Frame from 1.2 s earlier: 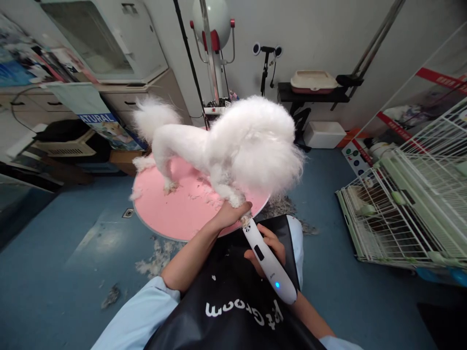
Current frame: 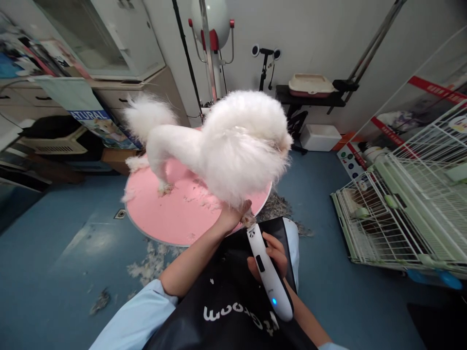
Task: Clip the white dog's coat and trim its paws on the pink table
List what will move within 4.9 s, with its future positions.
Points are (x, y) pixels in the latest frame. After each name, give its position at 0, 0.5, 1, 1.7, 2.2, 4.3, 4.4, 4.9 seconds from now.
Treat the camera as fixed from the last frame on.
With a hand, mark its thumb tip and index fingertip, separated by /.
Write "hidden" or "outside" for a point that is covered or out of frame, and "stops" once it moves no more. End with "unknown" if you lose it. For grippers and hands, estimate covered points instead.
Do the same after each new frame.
white electric pet clipper: (267, 270) (259, 258) (270, 232) (267, 259) (253, 258) (281, 243) (280, 245) (269, 247)
left hand: (252, 200)/(246, 209) (253, 202)/(246, 212) (251, 205)/(246, 214) (251, 197)/(252, 211) (253, 197)/(253, 209) (255, 192)/(253, 200) stops
right hand: (251, 257)/(265, 250) (246, 250)/(257, 241) (260, 243)/(259, 225) (249, 258)/(265, 242) (242, 248)/(249, 244) (263, 233)/(274, 228) (262, 235)/(274, 229) (252, 240)/(267, 226)

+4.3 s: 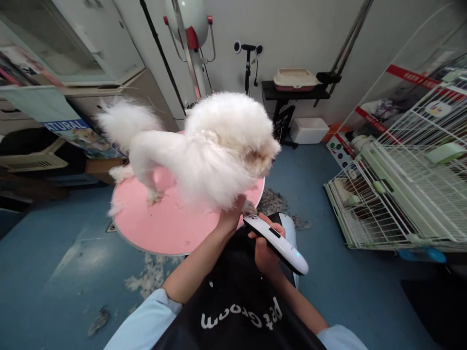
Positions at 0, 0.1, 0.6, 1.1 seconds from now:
white electric pet clipper: (276, 243) (275, 245) (263, 249) (273, 252)
right hand: (257, 235)/(268, 228) (256, 236)/(268, 229) (246, 244)/(260, 228) (268, 254)/(267, 236)

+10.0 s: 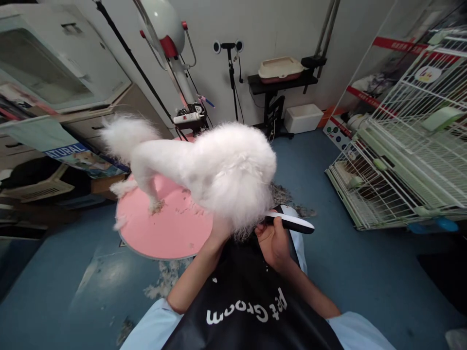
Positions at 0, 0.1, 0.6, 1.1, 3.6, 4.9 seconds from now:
white electric pet clipper: (288, 222) (287, 222) (283, 234) (278, 222) (274, 227) (249, 262)
fluffy white dog: hidden hidden (205, 166) (197, 162) (191, 173) (184, 159)
right hand: (276, 216)/(271, 214) (277, 216)/(271, 216) (271, 229)/(270, 221) (272, 216)/(267, 214) (265, 223)/(262, 221) (236, 253)/(239, 244)

